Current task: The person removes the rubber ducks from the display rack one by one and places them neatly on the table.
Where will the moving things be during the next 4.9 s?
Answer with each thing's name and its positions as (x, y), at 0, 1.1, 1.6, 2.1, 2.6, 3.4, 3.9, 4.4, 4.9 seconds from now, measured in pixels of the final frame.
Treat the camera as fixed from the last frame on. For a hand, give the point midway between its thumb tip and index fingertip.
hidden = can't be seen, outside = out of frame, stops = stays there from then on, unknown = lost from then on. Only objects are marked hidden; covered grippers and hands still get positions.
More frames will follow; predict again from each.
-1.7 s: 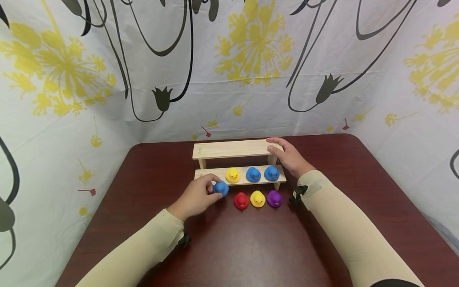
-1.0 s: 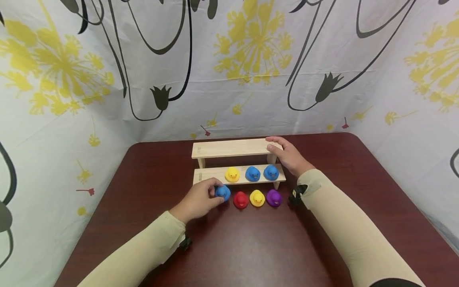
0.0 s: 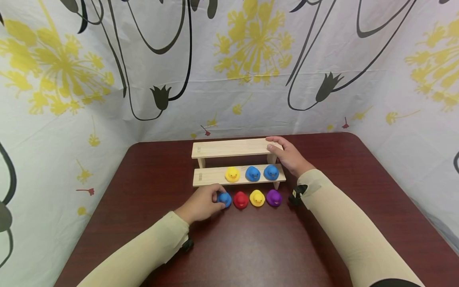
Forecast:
yellow rubber duck: (232, 175) (232, 175) (232, 175) (232, 174) (232, 174) (231, 178) (232, 185) (232, 193) (231, 201)
left hand: (230, 201) (230, 194) (232, 180) (237, 173) (240, 174) (238, 179) (239, 186) (239, 195) (238, 202)

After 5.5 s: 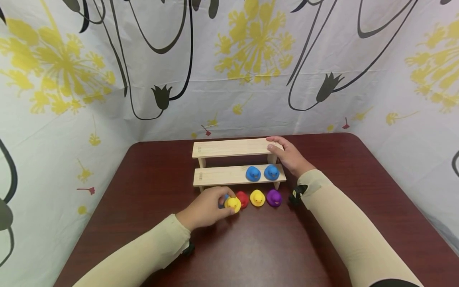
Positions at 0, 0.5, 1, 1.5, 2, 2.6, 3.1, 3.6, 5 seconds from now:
yellow rubber duck: (232, 205) (233, 211) (233, 214) stops
left hand: (240, 206) (240, 212) (240, 216) (240, 217) (240, 219) (241, 218) (234, 182) (212, 148) (212, 144)

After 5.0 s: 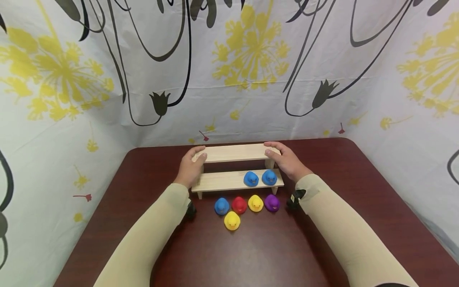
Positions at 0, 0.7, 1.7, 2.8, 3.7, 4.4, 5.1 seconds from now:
blue rubber duck: (251, 179) (251, 179) (251, 179) (251, 178) (252, 177) (254, 189) (254, 204)
right hand: (269, 148) (272, 146) (263, 167) (256, 179) (256, 180) (259, 191) (258, 207)

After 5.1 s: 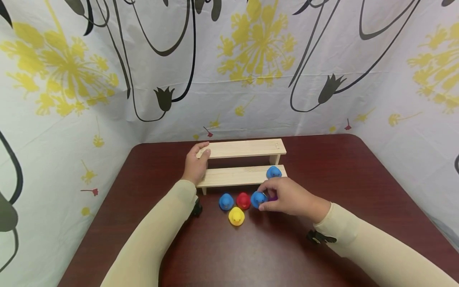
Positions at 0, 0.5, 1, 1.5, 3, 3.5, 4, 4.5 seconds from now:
blue rubber duck: (259, 200) (258, 209) (256, 214) stops
right hand: (263, 203) (262, 213) (260, 216) (259, 217) (259, 215) (267, 191) (278, 173) (280, 172)

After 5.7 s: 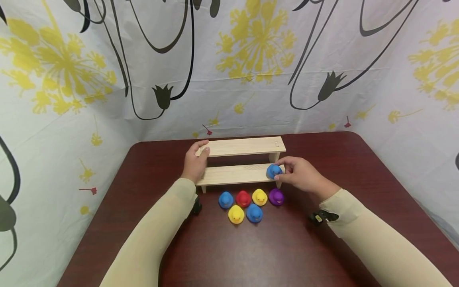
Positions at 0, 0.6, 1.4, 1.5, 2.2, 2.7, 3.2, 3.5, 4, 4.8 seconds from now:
blue rubber duck: (274, 171) (273, 173) (272, 180) (273, 181) (271, 188) (272, 195) (272, 203) (272, 208) (272, 212) (272, 212)
right hand: (279, 172) (278, 174) (277, 182) (277, 183) (276, 192) (276, 198) (275, 206) (275, 209) (275, 214) (276, 216)

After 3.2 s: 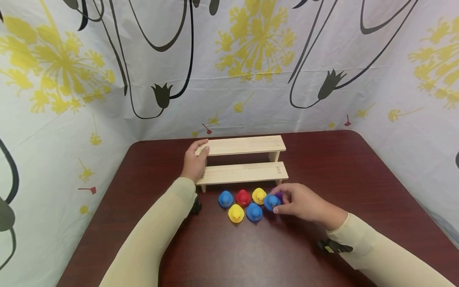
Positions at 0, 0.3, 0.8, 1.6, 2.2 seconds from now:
right hand: (275, 205) (275, 208) (275, 213) stops

